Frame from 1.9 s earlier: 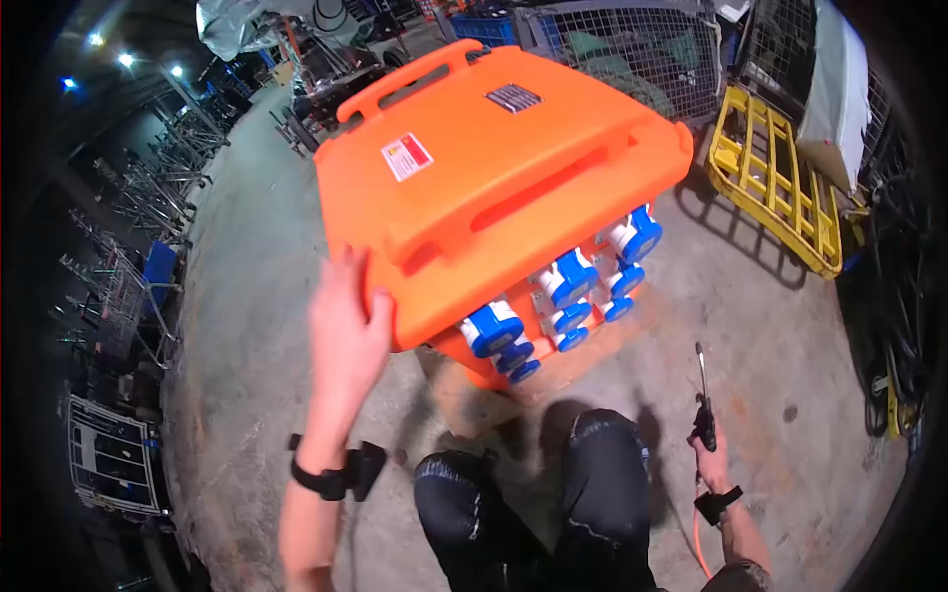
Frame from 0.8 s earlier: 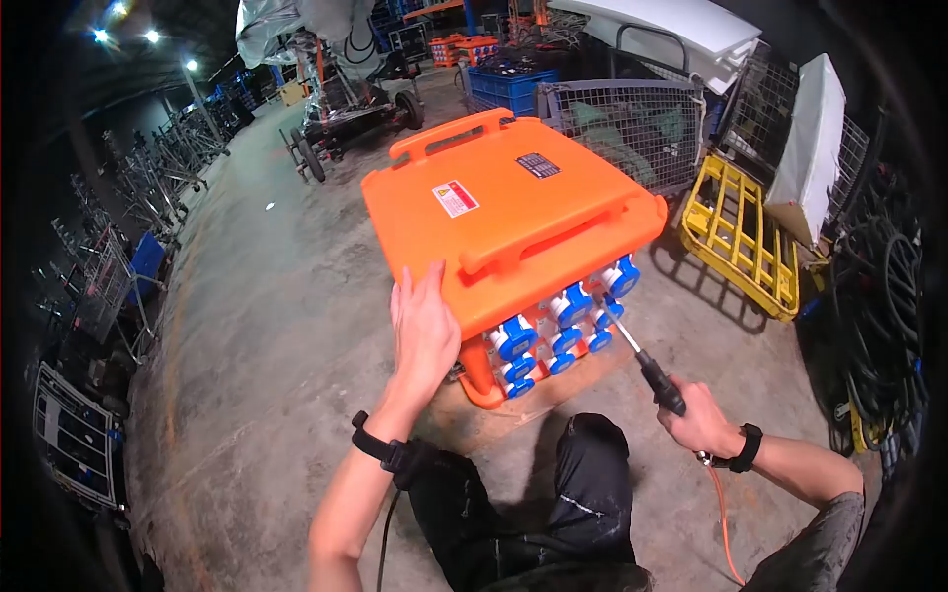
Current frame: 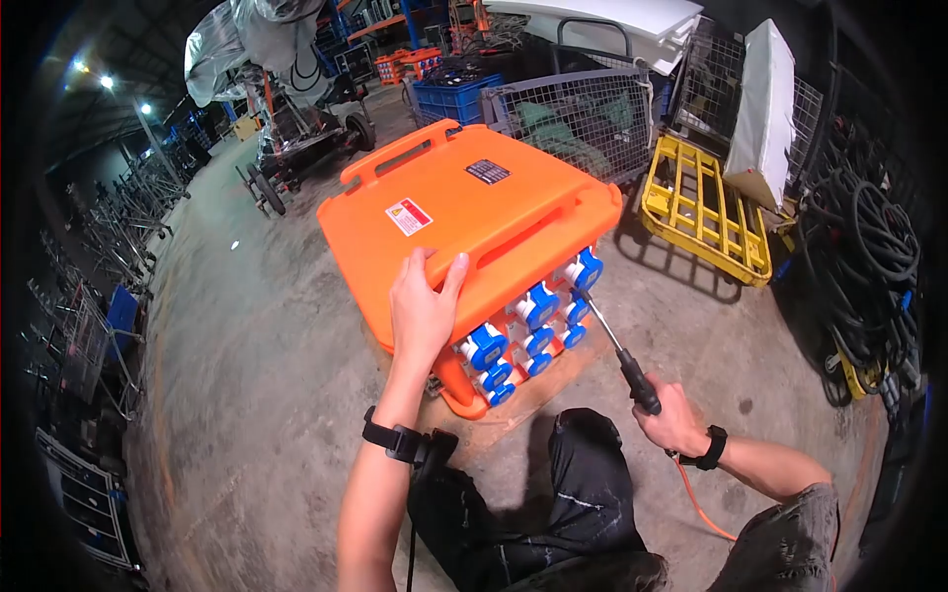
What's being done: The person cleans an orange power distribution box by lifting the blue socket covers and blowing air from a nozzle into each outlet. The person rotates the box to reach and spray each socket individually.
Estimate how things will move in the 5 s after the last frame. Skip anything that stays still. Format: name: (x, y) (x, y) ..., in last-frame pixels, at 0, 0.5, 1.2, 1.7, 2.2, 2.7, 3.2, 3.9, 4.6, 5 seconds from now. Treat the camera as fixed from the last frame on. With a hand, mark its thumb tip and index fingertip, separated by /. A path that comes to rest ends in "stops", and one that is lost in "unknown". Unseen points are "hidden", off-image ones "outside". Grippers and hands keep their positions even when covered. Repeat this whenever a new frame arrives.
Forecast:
black air blow gun with orange hose: (635, 379) (650, 363) (689, 256) (652, 342) (588, 378) (577, 420) (611, 409) (601, 418) (609, 423) (604, 428)
left hand: (463, 259)/(433, 255) (461, 259)/(438, 255) (457, 258)/(436, 253) (459, 257)/(435, 250) (459, 258)/(436, 252) (468, 278)/(438, 254) (471, 273)/(432, 247) (472, 267)/(434, 251) (473, 275)/(433, 252) (472, 276)/(433, 249)
right hand: (642, 406)/(640, 394) (659, 386)/(657, 377) (719, 276)/(714, 248) (660, 378)/(662, 375) (595, 420)/(603, 423) (587, 451)/(585, 434) (614, 437)/(618, 423) (610, 436)/(613, 421) (618, 437)/(619, 420) (616, 446)/(616, 429)

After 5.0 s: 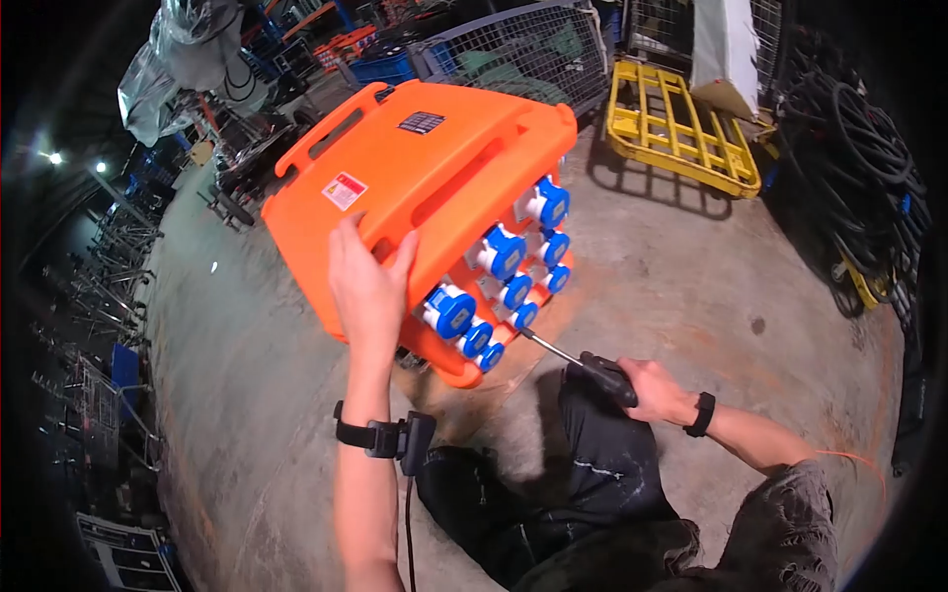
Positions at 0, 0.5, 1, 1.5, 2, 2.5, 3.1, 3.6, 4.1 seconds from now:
black air blow gun with orange hose: (606, 377) (622, 376) (615, 375) (599, 384) (600, 380) (640, 354) (630, 355) (634, 332) (603, 300)
left hand: (408, 237)/(359, 218) (410, 236)/(362, 216) (411, 237)/(362, 218) (408, 238)/(359, 217) (396, 226)/(359, 223) (397, 225)/(360, 223) (391, 229)/(356, 222) (393, 213)/(364, 204) (423, 208)/(387, 176)
right hand: (622, 396)/(620, 376) (638, 393)/(634, 372) (632, 394)/(628, 370) (619, 399)/(617, 379) (618, 398)/(610, 374) (651, 382)/(652, 361) (645, 379)/(643, 361) (650, 350)/(648, 339) (624, 326)/(616, 311)

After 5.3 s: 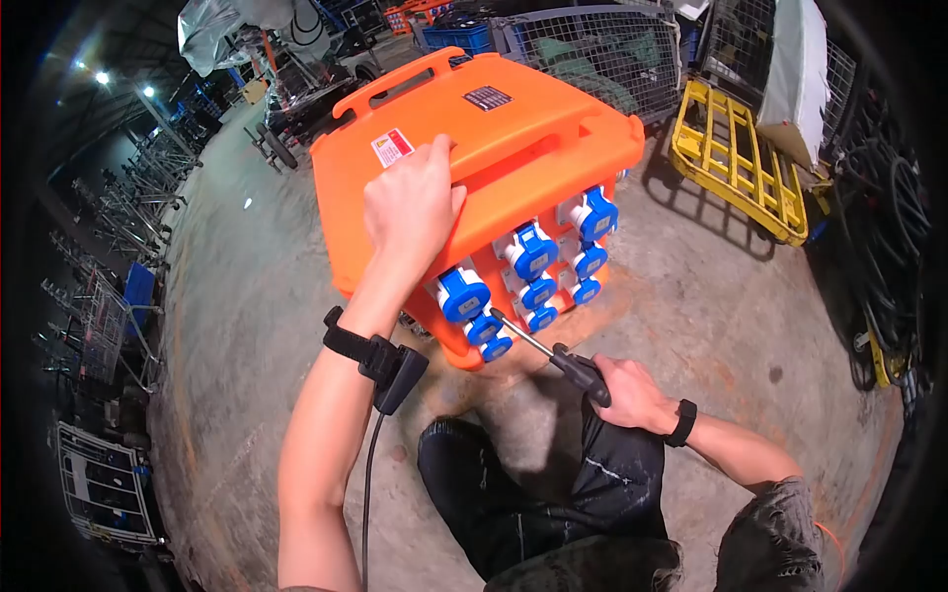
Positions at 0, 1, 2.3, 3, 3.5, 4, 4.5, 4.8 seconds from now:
black air blow gun with orange hose: (579, 373) (582, 389) (579, 385) (562, 388) (557, 382) (578, 375) (563, 382) (553, 381)
left hand: (452, 188)/(441, 152) (463, 318)/(468, 311) (436, 281)/(471, 316) (456, 291)/(477, 312) (477, 339)/(471, 312) (462, 332)/(438, 313) (454, 308)/(460, 236) (439, 317)/(463, 257)
right hand: (599, 396)/(596, 373) (606, 416)/(606, 392) (599, 410)/(601, 391) (586, 411)/(588, 392) (582, 406)/(586, 389) (603, 407)/(603, 383) (590, 411)/(592, 391) (577, 405)/(582, 389)

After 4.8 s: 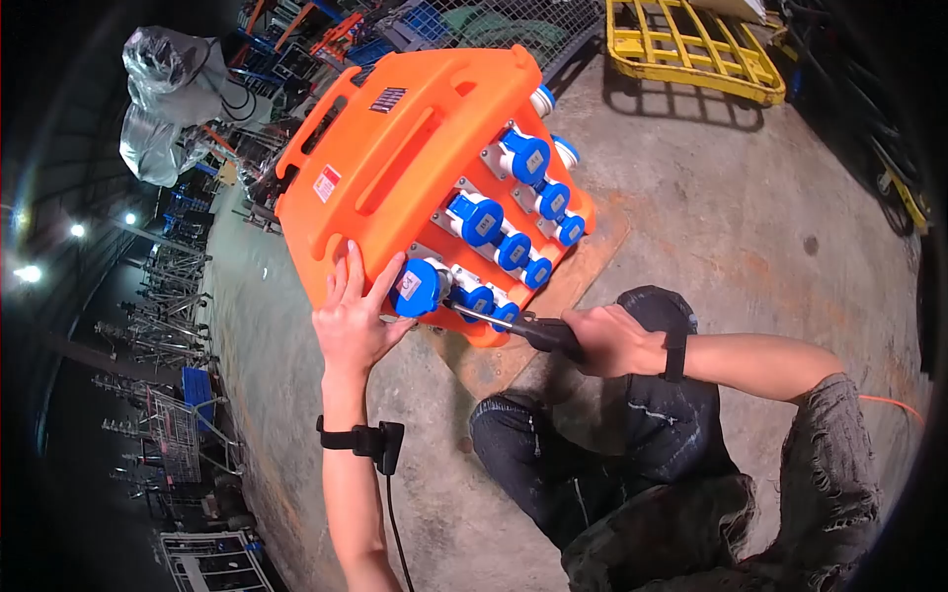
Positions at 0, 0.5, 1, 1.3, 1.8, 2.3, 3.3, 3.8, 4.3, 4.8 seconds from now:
black air blow gun with orange hose: (545, 334) (531, 320) (536, 317) (551, 323) (585, 292) (590, 300) (555, 341) (522, 359) (519, 370) (516, 356)
left hand: (408, 313)/(397, 254) (405, 308)/(390, 257) (399, 288)/(361, 236) (396, 286)/(359, 240) (392, 286)/(353, 254) (390, 285)/(344, 275) (393, 281)/(351, 280) (397, 280)/(346, 274) (378, 275)/(342, 273) (397, 281)/(348, 279)
right hand: (578, 351)/(578, 333) (565, 339)/(564, 322) (565, 333)/(560, 313) (580, 335)/(572, 317) (595, 313)/(587, 291) (598, 319)/(581, 296) (573, 374)/(551, 350) (549, 385)/(529, 357) (538, 399)/(525, 368) (533, 398)/(513, 368)

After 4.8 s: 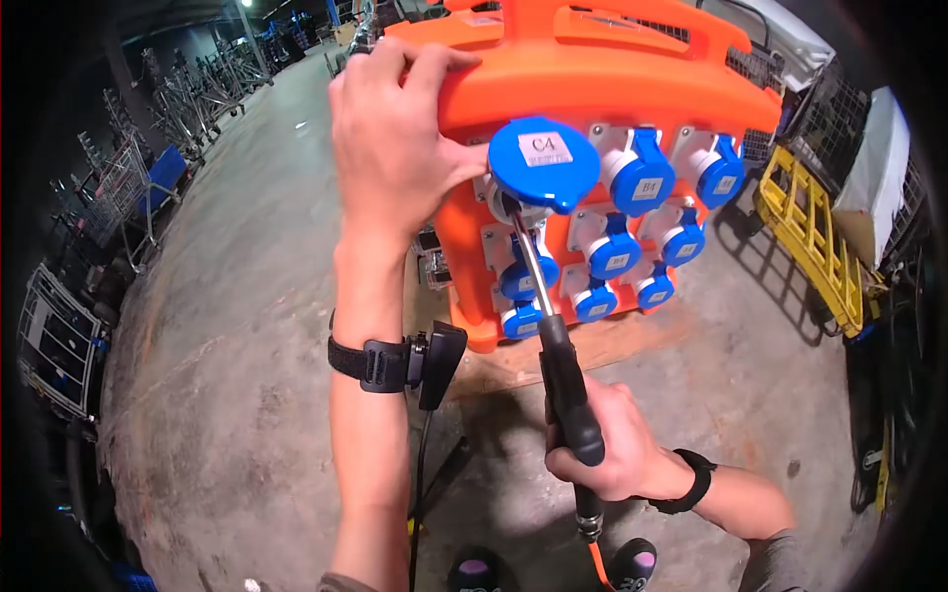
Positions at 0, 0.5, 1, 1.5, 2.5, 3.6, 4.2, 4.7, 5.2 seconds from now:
black air blow gun with orange hose: (567, 382) (578, 397) (580, 379) (585, 373) (560, 457) (583, 365) (597, 365) (585, 358) (605, 358)
right hand: (548, 459)/(548, 396) (564, 453)/(575, 398) (572, 416)/(595, 377) (581, 408)/(615, 369) (568, 485)/(573, 450) (568, 432)/(571, 397) (577, 441)/(582, 406) (575, 439)/(571, 409) (580, 443)/(582, 412)

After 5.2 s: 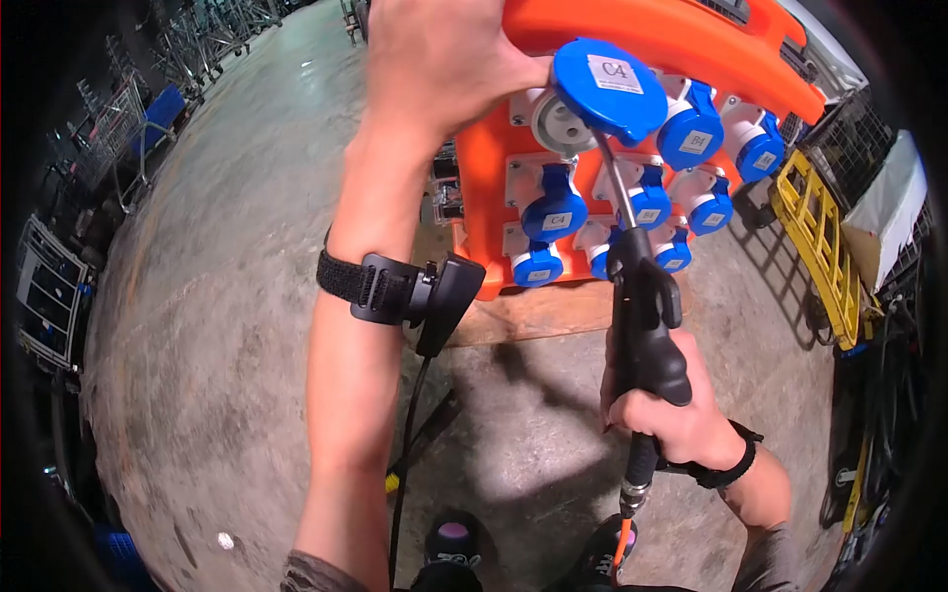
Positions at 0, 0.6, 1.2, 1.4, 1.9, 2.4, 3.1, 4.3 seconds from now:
black air blow gun with orange hose: (646, 311) (655, 313) (626, 332) (615, 335) (603, 325) (638, 347) (649, 351) (682, 271)
large blue socket cover labelled C4: (609, 89) (609, 89) (607, 91) (610, 89) (609, 88) (605, 95) (593, 115) (581, 122)
left hand: (582, 54)/outside (606, 58)/outside (600, 52)/outside (610, 63)/outside (607, 59)/outside (570, 58)/outside (564, 67)/outside (551, 35)/outside
right hand: (610, 405)/(613, 370) (620, 400)/(623, 369) (605, 414)/(607, 388) (595, 412)/(598, 384) (575, 405)/(574, 338) (606, 419)/(610, 348) (622, 439)/(622, 372) (659, 379)/(651, 350)

